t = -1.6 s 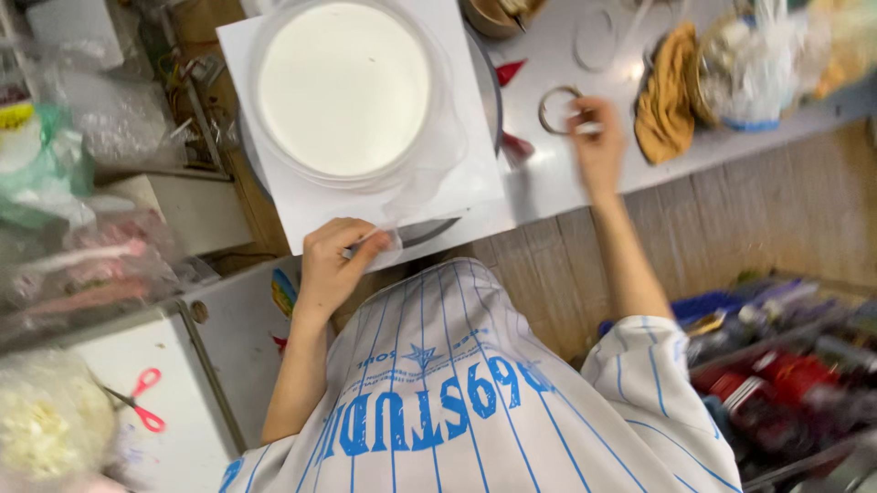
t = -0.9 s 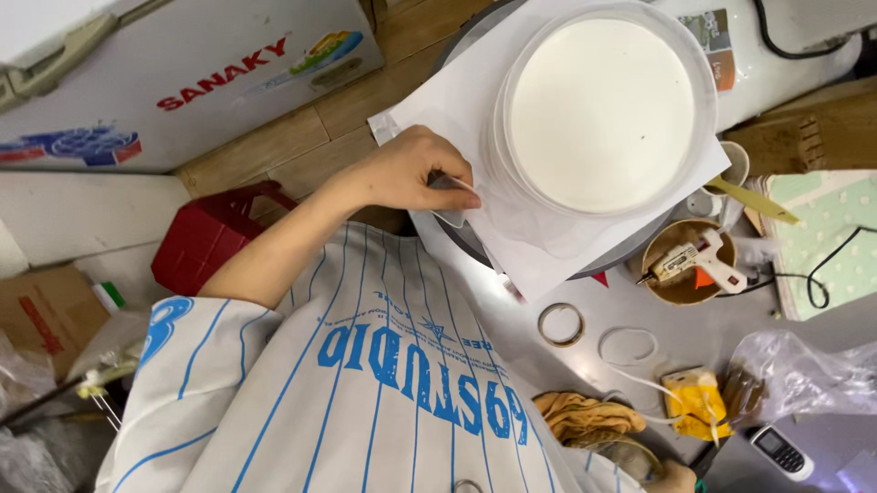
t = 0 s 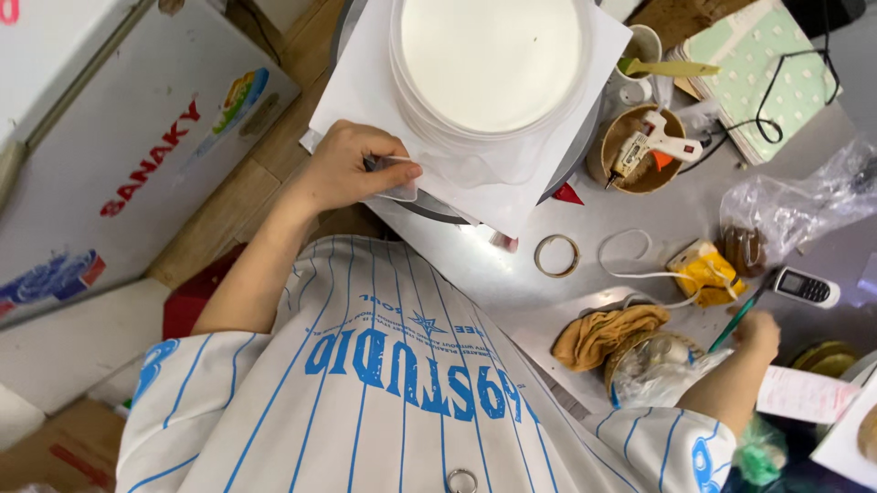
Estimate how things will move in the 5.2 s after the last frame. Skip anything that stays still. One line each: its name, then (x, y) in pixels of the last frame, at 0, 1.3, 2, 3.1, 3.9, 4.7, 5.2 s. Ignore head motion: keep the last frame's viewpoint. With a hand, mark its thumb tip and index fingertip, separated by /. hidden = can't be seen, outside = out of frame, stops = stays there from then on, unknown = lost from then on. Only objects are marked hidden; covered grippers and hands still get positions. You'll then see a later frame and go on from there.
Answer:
green-handled scissors: (741, 315) (415, 286) (405, 256) (482, 255) (465, 260) stops
sheer white ribbon: (452, 170) (478, 170) (482, 180) (465, 164) (497, 177) (542, 208) (477, 181)
round white cake on a square white board: (489, 58) (489, 58) (489, 58) (489, 58) (489, 58) (533, 80) (523, 80)
round grey cake turntable: (466, 96) (466, 96) (466, 96) (466, 96) (466, 96) (498, 111) (482, 101)
left hand: (417, 171)/(406, 175) (408, 188)/(459, 184) (389, 198)/(450, 189) (408, 171)/(420, 172) (418, 214)/(438, 179) (481, 231)/(502, 234) (379, 166)/(389, 142)
right hand: (725, 302)/(737, 324) (381, 334)/(408, 284) (376, 311)/(393, 263) (480, 261)/(504, 259) (605, 121)/(645, 114) (584, 179)/(648, 172) (600, 173)/(627, 141)

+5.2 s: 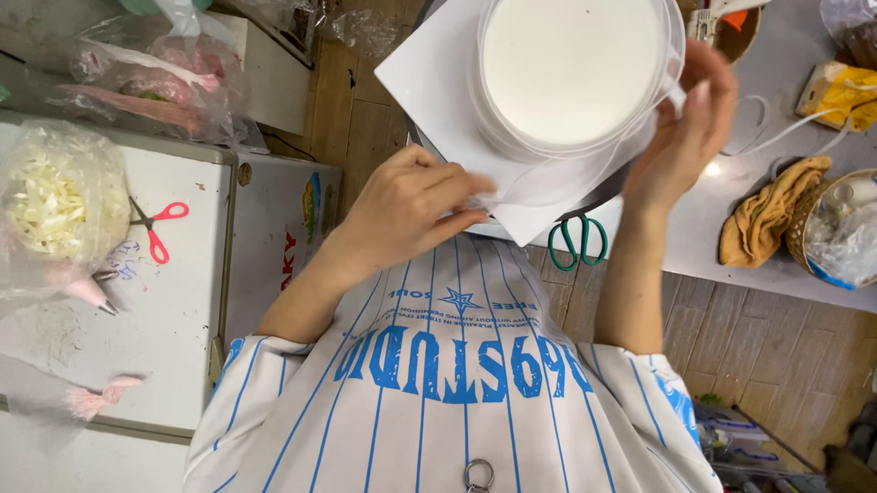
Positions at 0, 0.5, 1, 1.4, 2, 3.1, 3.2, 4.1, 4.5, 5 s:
sheer white ribbon: (575, 175) (544, 151) (540, 147) (540, 142) (539, 147) (521, 151) (520, 152) (514, 138) (513, 133) (516, 129)
round white cake on a square white board: (571, 66) (534, 77) (511, 61) stops
round grey cake turntable: (541, 107) (498, 107) (477, 93) stops
left hand: (489, 218)/(486, 194) (485, 146)/(456, 124) (465, 107)/(438, 63) outside outside (426, 45)/(415, 71) (426, 50)/(416, 74) (421, 22)/(424, 41) (430, 36)/(426, 59) (430, 58)/(422, 75)
right hand: (691, 93)/(695, 45) (644, 128)/(654, 60) (642, 111)/(645, 50) (656, 110)/(652, 37) (673, 77)/(650, 17) (612, 101)/(590, 104) (612, 101)/(591, 103) (627, 88)/(606, 101) (612, 89)/(590, 94) (640, 91)/(615, 113)

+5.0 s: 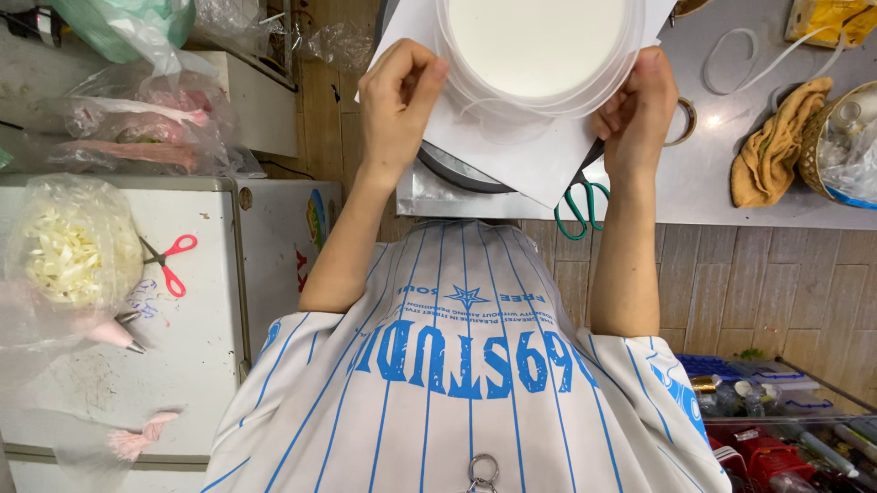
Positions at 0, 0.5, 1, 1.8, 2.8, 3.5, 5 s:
sheer white ribbon: (532, 115) (536, 120) (535, 121) (524, 122) (519, 115) (509, 107) (497, 114)
round white cake on a square white board: (534, 34) (534, 34) (534, 34) (534, 34) (534, 34) (513, 34) (516, 32)
left hand: (440, 60)/(432, 78) (430, 46)/(430, 70) (481, 130)/(466, 128) (491, 118)/(466, 107) (468, 96)/(448, 93) (344, 28)/outside (492, 124)/(431, 57)
right hand: (651, 58)/(627, 83) (633, 78)/(627, 103) (643, 118)/(615, 116) (518, 139)/(545, 148) (532, 133)/(544, 137) (515, 186)/(528, 188) (524, 126)/(540, 127)

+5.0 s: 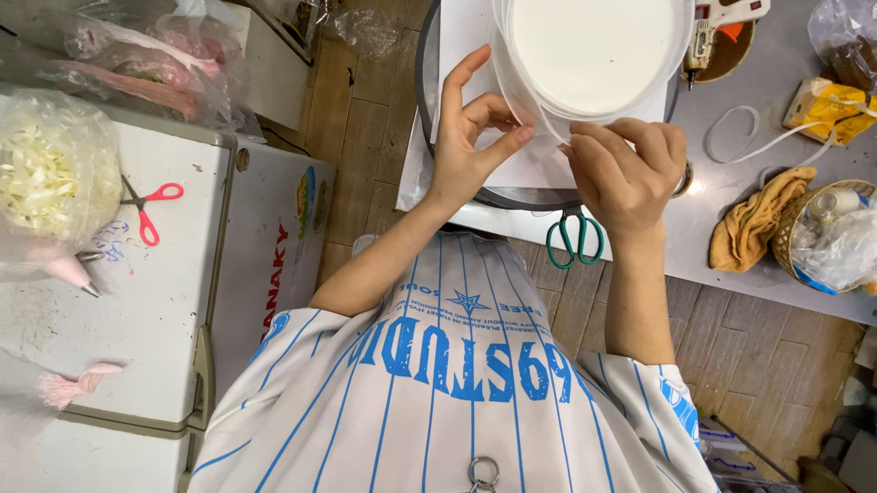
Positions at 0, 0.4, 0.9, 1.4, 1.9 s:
left hand: (529, 130)/(484, 51) (504, 112)/(472, 76) (512, 32)/(480, 56) (475, 50)/(464, 49) (446, 49)/(458, 18)
right hand: (561, 138)/(578, 142) (588, 135)/(595, 139) (633, 111)/(619, 113) (598, 116)/(618, 116) (599, 121)/(623, 108)

